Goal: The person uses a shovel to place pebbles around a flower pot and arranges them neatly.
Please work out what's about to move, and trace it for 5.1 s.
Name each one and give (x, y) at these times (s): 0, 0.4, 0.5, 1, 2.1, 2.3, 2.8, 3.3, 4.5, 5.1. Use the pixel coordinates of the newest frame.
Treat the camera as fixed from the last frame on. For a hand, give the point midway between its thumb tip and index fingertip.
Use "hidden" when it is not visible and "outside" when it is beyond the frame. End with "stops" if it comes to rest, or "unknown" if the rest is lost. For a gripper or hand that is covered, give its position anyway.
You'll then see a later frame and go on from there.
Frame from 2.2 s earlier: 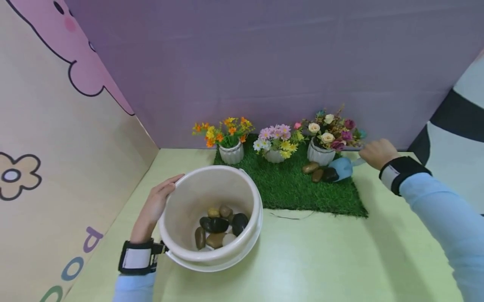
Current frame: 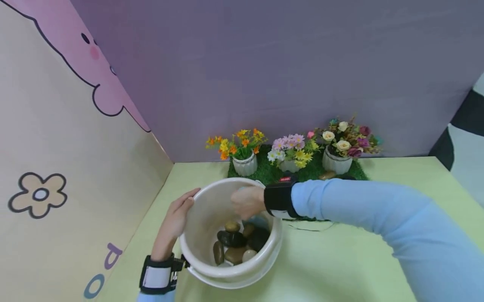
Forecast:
light blue toy shovel: hidden (257, 226) (256, 225) (250, 236) (227, 238) (224, 233) (222, 214) (233, 200) (280, 170) (294, 178)
large gray-brown pebble: hidden hidden hidden (241, 248) (207, 249) (203, 244) (198, 221) (211, 203) (258, 167) (275, 174)
small round tan pebble: (249, 229) (249, 229) (249, 229) hidden (212, 241) (208, 235) (207, 214) (219, 200) (270, 166) (287, 172)

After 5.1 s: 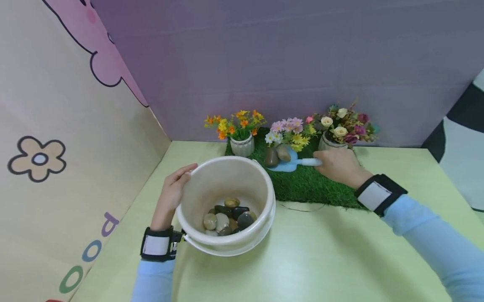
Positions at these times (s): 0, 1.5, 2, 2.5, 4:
light blue toy shovel: (290, 162) (298, 168) (298, 170) (295, 173) (285, 168)
large gray-brown pebble: (271, 157) (284, 163) (284, 164) (283, 164) hidden
small round tan pebble: (284, 154) (293, 162) (293, 164) (292, 165) hidden
right hand: (318, 165) (319, 174) (316, 179) (314, 185) (299, 191)

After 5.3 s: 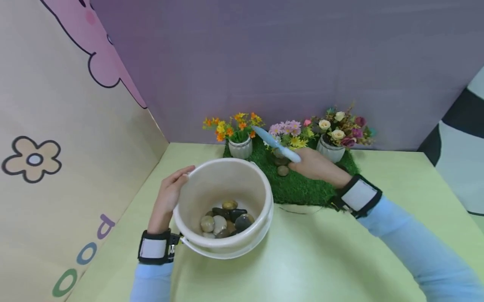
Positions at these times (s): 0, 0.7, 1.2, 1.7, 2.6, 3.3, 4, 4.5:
light blue toy shovel: (269, 139) (226, 193) (225, 205) (222, 197) (217, 184) (215, 175) (263, 152) (295, 157)
yellow-brown oval pebble: (229, 205) (229, 205) hidden hidden (202, 182) (199, 171) (248, 147) (282, 149)
right hand: (290, 169) (256, 191) (249, 198) unknown

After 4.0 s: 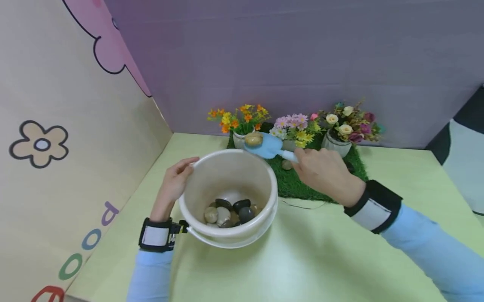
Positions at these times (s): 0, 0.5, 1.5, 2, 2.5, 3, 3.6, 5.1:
light blue toy shovel: (269, 146) (302, 152) (315, 166) (311, 166) (313, 168) (315, 169) (225, 192) (229, 192)
yellow-brown oval pebble: (254, 140) (288, 144) (304, 159) (300, 159) stops
long black pebble: (224, 204) (224, 204) (224, 204) (224, 204) (224, 204) (224, 204) (224, 204) (222, 190)
right hand: (299, 164) (328, 169) (335, 179) (332, 177) (335, 177) (339, 176) (258, 195) (249, 192)

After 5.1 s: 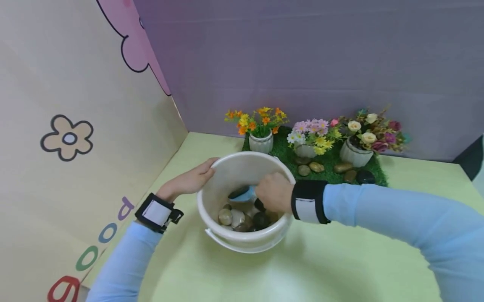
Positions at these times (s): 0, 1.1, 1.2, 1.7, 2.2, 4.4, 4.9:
light blue toy shovel: (246, 195) (245, 167) (245, 165) (300, 147) (351, 166) (334, 174) (332, 169)
long black pebble: (239, 192) (232, 164) (232, 161) (287, 143) (340, 162) hidden hidden
right hand: (267, 196) (274, 178) (276, 177) (331, 169) (371, 190) (348, 166) (349, 166)

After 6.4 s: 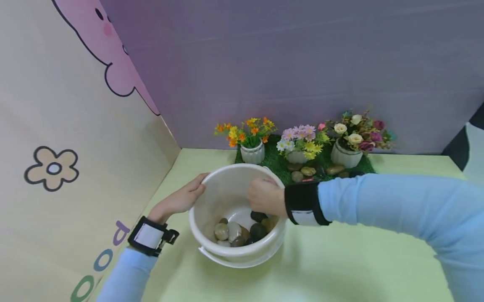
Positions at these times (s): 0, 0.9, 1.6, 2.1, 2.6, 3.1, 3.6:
light blue toy shovel: hidden (230, 221) (226, 210) (224, 201) (227, 197) (255, 163) (285, 155)
round beige pebble: (222, 231) (217, 229) (206, 213) (202, 201) (206, 195) (235, 156) (270, 148)
flat whitish pebble: (234, 232) (224, 236) (215, 224) (210, 212) (212, 207) (238, 169) (271, 158)
right hand: (264, 198) (249, 214) (251, 208) (251, 203) (254, 198) (281, 171) (306, 165)

